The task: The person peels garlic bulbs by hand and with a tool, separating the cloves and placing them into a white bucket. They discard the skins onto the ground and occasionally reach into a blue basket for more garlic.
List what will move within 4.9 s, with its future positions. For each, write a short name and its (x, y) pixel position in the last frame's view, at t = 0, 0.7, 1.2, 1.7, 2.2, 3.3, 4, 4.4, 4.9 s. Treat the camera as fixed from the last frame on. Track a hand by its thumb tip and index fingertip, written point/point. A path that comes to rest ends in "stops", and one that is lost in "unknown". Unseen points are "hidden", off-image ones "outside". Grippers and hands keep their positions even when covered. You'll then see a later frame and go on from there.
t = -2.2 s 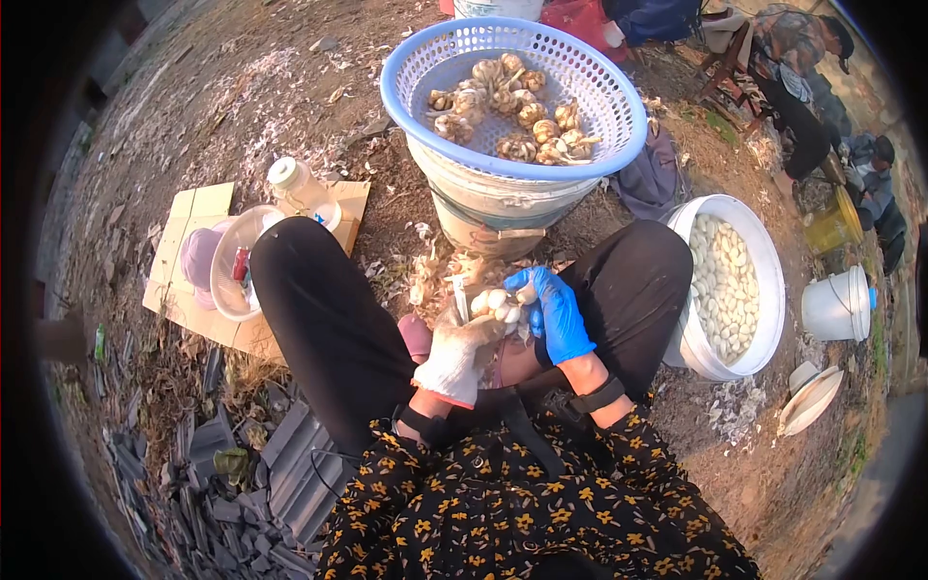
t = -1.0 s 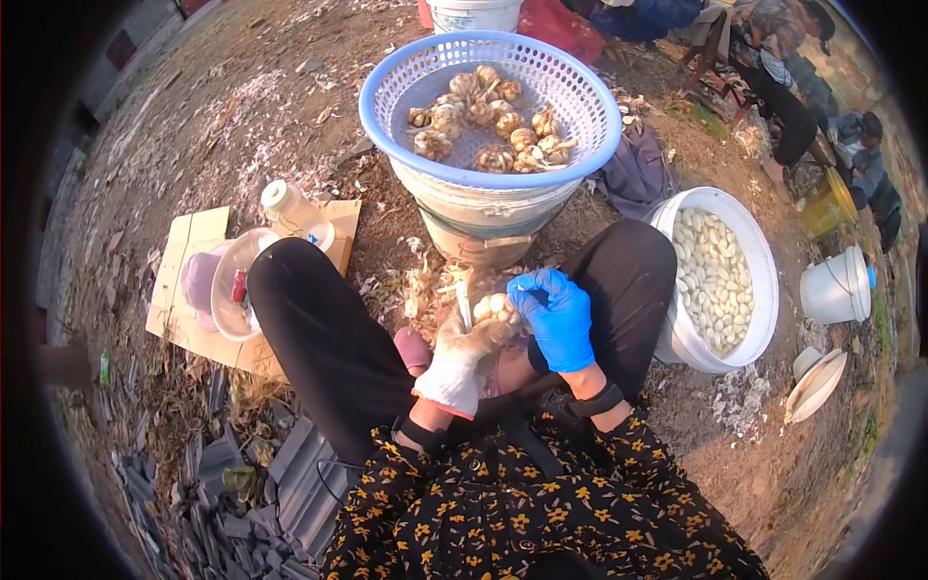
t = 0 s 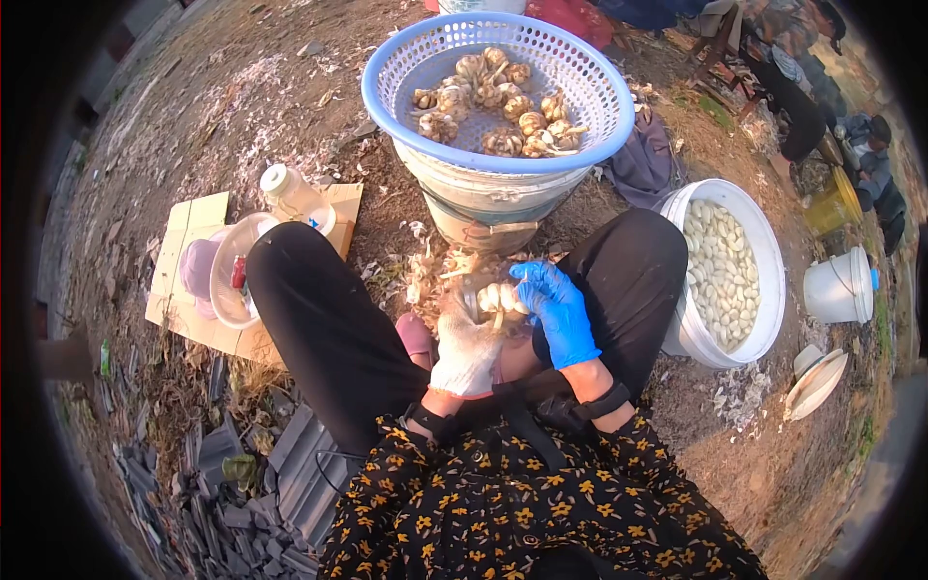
partly peeled garlic bulb: (500, 299) (493, 293) (482, 292) (481, 291) (491, 296) (510, 328) (514, 337) stops
left hand: (517, 312)/(490, 279) (509, 301)/(497, 280) (483, 297)/(495, 289) (487, 293)/(492, 290) (504, 306)/(483, 280) (509, 346)/(511, 309) (508, 351)/(519, 314) (512, 358)/(523, 319) (507, 350)/(520, 317)
right hand: (521, 289)/(519, 269) (526, 289)/(530, 260) (506, 305)/(513, 270) (542, 277)/(524, 262) (761, 258)/(759, 239) (519, 323)/(520, 315) (542, 301)/(529, 285) (528, 310)/(516, 301) (530, 301)/(526, 289)

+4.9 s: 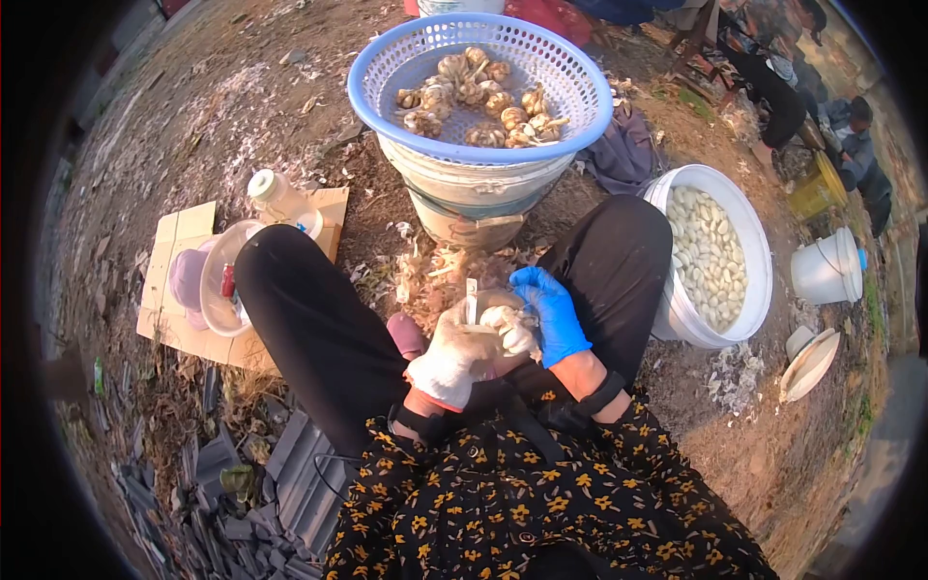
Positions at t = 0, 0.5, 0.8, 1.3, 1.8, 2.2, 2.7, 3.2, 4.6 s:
small metal peeling knife: (471, 302) (419, 282) (435, 282) (450, 296) (448, 293) (448, 294) (419, 274) (477, 64) hidden
partly peeled garlic bulb: (508, 326) (460, 290) (476, 289) (480, 302) (484, 302) (486, 303) (459, 291) hidden (472, 108)
plump garlic clove: (525, 291) (528, 289) (540, 292) hidden hidden hidden (542, 283) (543, 273) hidden
left hand: (499, 335)/(510, 303) (458, 307)/(455, 284) (476, 299)/(460, 274) (485, 310)/(487, 296) (486, 310)/(478, 291) (485, 310)/(489, 295) (457, 296)/(461, 277) (492, 100)/(477, 76) (492, 303)/(495, 306)
right hand: (519, 289)/(515, 277) (540, 274)/(527, 266) (510, 297)/(516, 273) (493, 303)/(503, 291) (483, 305)/(497, 290) (516, 271)/(502, 290) (544, 261)/(528, 270) (554, 267)/(537, 257) (526, 301)/(519, 297)

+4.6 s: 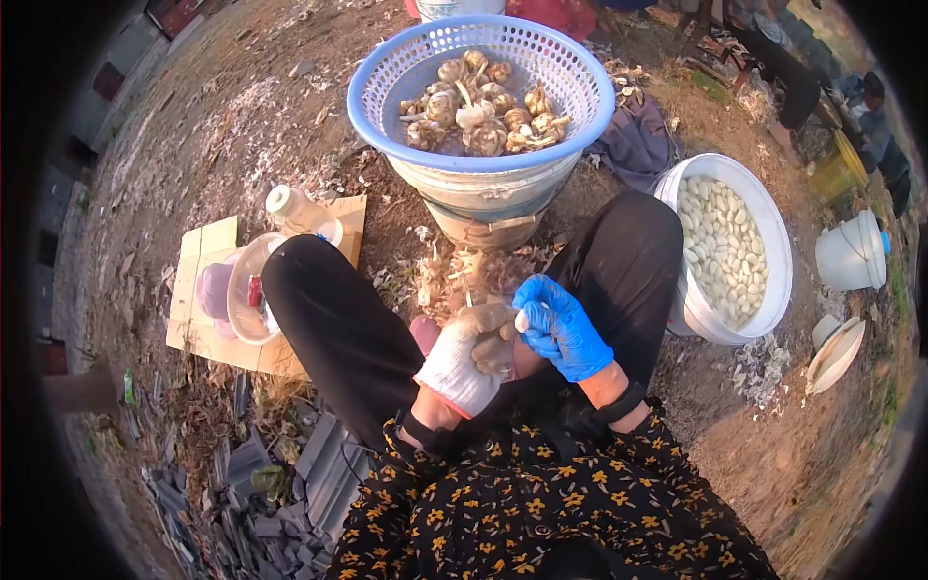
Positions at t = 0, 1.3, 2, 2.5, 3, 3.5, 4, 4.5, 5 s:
small metal peeling knife: hidden (450, 312) (432, 305) (462, 304) (460, 301) (461, 310) (464, 305) (443, 301) (446, 302)
plump garlic clove: hidden (529, 311) (532, 305) (533, 308) (536, 303) (543, 297) (535, 308) (540, 304) (773, 276)
left hand: (496, 311)/(499, 314) (490, 321)/(490, 330) (468, 309)/(476, 309) (500, 321)/(505, 322) (487, 310)/(495, 310) (511, 314)/(504, 317) (501, 312)/(502, 312) (466, 295)/(474, 298) (473, 297)/(482, 304)
right hand: (529, 308)/(524, 303) (516, 317)/(505, 304) (519, 307)/(507, 297) (514, 314)/(510, 303) (516, 311)/(510, 288) (519, 296)/(513, 285) (513, 313)/(509, 305) (514, 312)/(517, 285) (744, 252)/(754, 246)

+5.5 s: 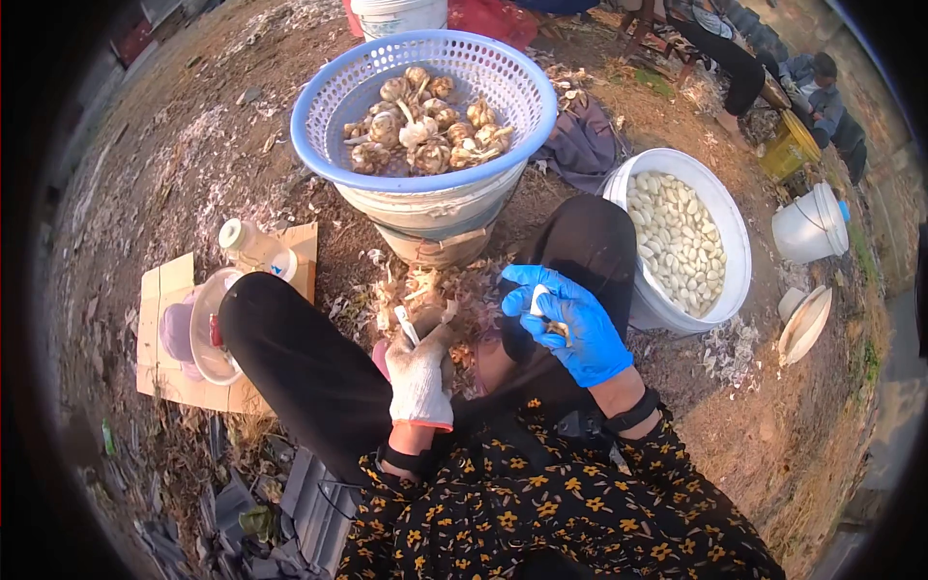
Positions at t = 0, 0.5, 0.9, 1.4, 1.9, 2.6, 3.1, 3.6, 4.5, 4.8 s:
small metal peeling knife: (407, 326) (402, 329) (403, 331) (441, 328) (428, 323) (410, 317) (427, 321) (416, 322) (422, 327) (425, 330)
plump garlic clove: (538, 299) (501, 319) (502, 298) (499, 304) (481, 308) (476, 313) (474, 326) hidden hidden hidden
small garlic clove: (558, 331) (543, 330) (531, 330) (517, 329) (502, 339) (501, 335) (501, 333) (492, 329) (474, 322) (477, 310)
left hand: (447, 330)/(449, 318) (432, 321)/(448, 325) (442, 328)/(447, 320) (478, 327)/(481, 320) (479, 329)/(480, 330) (410, 324)/(439, 310) (450, 334)/(453, 333) (444, 328)/(446, 325) (476, 329)/(467, 317) (470, 331)/(470, 325)
right hand: (542, 294)/(516, 271) (492, 296)/(467, 299) (505, 300)/(482, 285) (507, 299)/(475, 289) (483, 306)/(458, 303) (475, 320)/(467, 285) (464, 336)/(463, 313) (683, 237)/(710, 200) (481, 331)/(458, 290) (476, 322)/(467, 302)

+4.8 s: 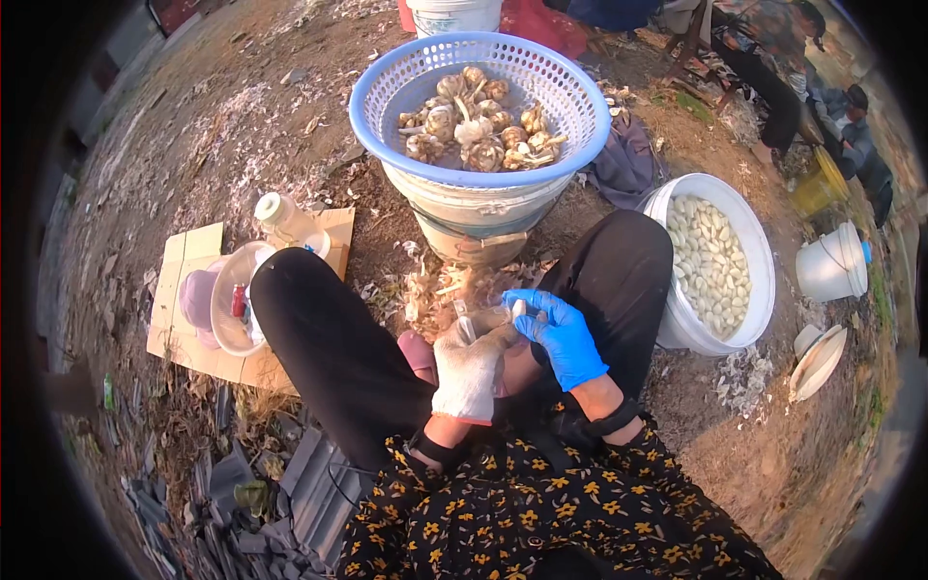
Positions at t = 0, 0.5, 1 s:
left hand: (510, 328)/(510, 322) (477, 304)/(481, 303) (450, 307)/(454, 297)

